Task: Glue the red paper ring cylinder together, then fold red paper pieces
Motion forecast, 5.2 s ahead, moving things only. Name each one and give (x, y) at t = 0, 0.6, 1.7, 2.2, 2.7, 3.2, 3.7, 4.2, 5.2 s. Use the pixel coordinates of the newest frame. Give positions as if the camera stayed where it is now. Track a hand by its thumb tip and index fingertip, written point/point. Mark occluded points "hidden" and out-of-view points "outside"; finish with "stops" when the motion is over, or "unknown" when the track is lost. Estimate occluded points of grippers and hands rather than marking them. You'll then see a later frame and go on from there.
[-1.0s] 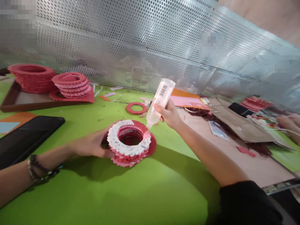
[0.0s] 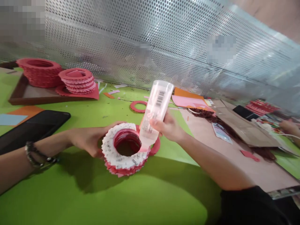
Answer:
clear plastic glue bottle: (156, 112) (158, 101) (145, 103) (140, 101) (135, 98) (140, 107) (145, 102) (138, 107) (149, 122)
red and white paper ring cylinder: (125, 149) (126, 151) (127, 154) (127, 156) (127, 156) (137, 157) (138, 157) (137, 159) (135, 163)
left hand: (106, 152)/(131, 129) (103, 148)/(130, 129) (105, 150)/(129, 133) (102, 156)/(129, 137) (101, 160)/(129, 137) (119, 172)/(142, 142) (118, 173)/(142, 140) (116, 171)/(139, 147) (113, 172)/(136, 151)
right hand: (149, 118)/(149, 114) (150, 104)/(149, 107) (139, 111)/(137, 106) unknown

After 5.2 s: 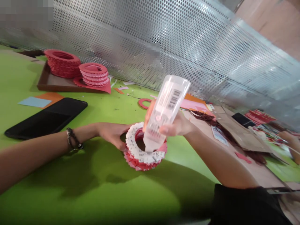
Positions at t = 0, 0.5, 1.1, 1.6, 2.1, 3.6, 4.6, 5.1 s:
clear plastic glue bottle: (165, 111) (143, 109) (140, 104) (162, 102) (167, 107) (204, 126) (211, 134) (206, 133)
red and white paper ring cylinder: (143, 149) (145, 149) (145, 147) (147, 146) (153, 145) (152, 142) stops
left hand: (126, 153)/(144, 140) (125, 152)/(138, 147) (127, 150)/(139, 146) (134, 153)/(151, 132) (147, 161)/(150, 130) (149, 158)/(143, 129) (150, 156)/(145, 129) (149, 156)/(146, 129)
right hand: (155, 131)/(147, 119) (134, 132)/(130, 120) (129, 119)/(128, 114) (148, 107)/(151, 109) (153, 110)/(155, 113) (186, 125)/(184, 132) (192, 132)/(191, 138) (188, 132)/(188, 138)

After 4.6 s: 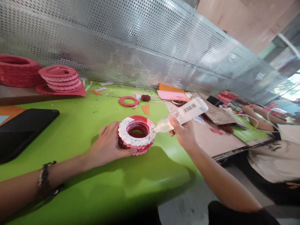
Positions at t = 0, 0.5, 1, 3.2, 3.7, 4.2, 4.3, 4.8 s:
flat red paper ring: (128, 101) (128, 101) (128, 101) (128, 101) (141, 95) (141, 129) (140, 129) (138, 127)
right hand: (168, 118)/(169, 123) (164, 118)/(167, 123) (165, 116)/(166, 120) (133, 106)/(130, 106) (146, 105)/(143, 104) (152, 144)/(147, 143) (152, 142)/(147, 141) (150, 139)/(145, 138)

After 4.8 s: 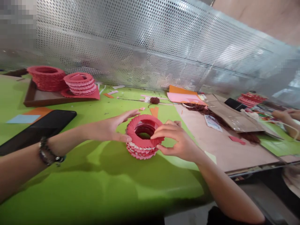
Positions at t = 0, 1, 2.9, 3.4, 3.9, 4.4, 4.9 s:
red and white paper ring cylinder: (143, 141) (143, 141) (143, 169) (143, 169) (143, 169) (145, 142) (140, 117)
flat red paper ring: (145, 131) (144, 134) (146, 155) (146, 155) (146, 155) (146, 133) (140, 112)
left hand: (132, 140)/(139, 109) (131, 142)/(139, 113) (187, 187)/(168, 124) (169, 223)/(198, 170) (141, 217)/(153, 157) (137, 133)/(135, 132) (129, 116)/(125, 94)
right hand: (156, 144)/(151, 143) (156, 147)/(150, 141) (222, 139)/(265, 115) unknown

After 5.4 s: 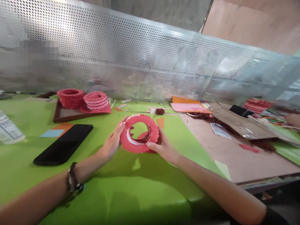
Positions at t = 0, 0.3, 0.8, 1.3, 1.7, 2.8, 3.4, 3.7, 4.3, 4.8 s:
red and white paper ring cylinder: (140, 134) (135, 148) (125, 150) (126, 149) (126, 149) (126, 149) (128, 153) (129, 153) (128, 150) (146, 133)
flat red paper ring: (140, 133) (134, 143) (125, 142) (126, 144) (126, 144) (126, 144) (129, 146) (131, 147) (128, 142) (146, 123)
left hand: (124, 120)/(129, 117) (124, 135)/(125, 134) (114, 160)/(124, 138) (118, 165)/(130, 129) (121, 165)/(130, 129) (117, 158)/(128, 128) (133, 157)/(144, 130) (132, 163)/(144, 133) (122, 171)/(133, 140) (141, 144)/(143, 119)
right hand: (145, 143)/(150, 122) (144, 141)/(140, 133) (131, 161)/(129, 149) (127, 163)/(128, 156) (125, 164)/(128, 156) (134, 161)/(134, 152) (145, 156)/(139, 151) (147, 156)/(138, 151) (147, 171)/(143, 132) (153, 145)/(153, 119)

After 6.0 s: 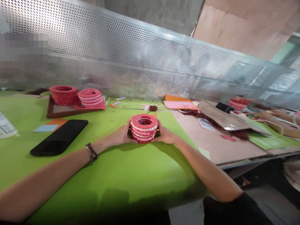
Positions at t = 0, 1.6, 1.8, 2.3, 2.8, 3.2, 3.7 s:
flat red paper ring: (144, 121) (144, 125) (144, 127) (143, 130) (143, 136) (143, 143) (142, 128)
left hand: (140, 143)/(138, 115) (130, 129)/(130, 113) (134, 132)/(135, 114) (135, 134)/(135, 113) (134, 138)/(134, 112) (131, 138)/(135, 115) (135, 127)/(132, 111)
right hand: (149, 143)/(149, 117) (151, 128)/(152, 116) (152, 130)/(154, 113) (151, 137)/(152, 112) (153, 138)/(153, 113) (150, 144)/(153, 115) (149, 129)/(149, 120)

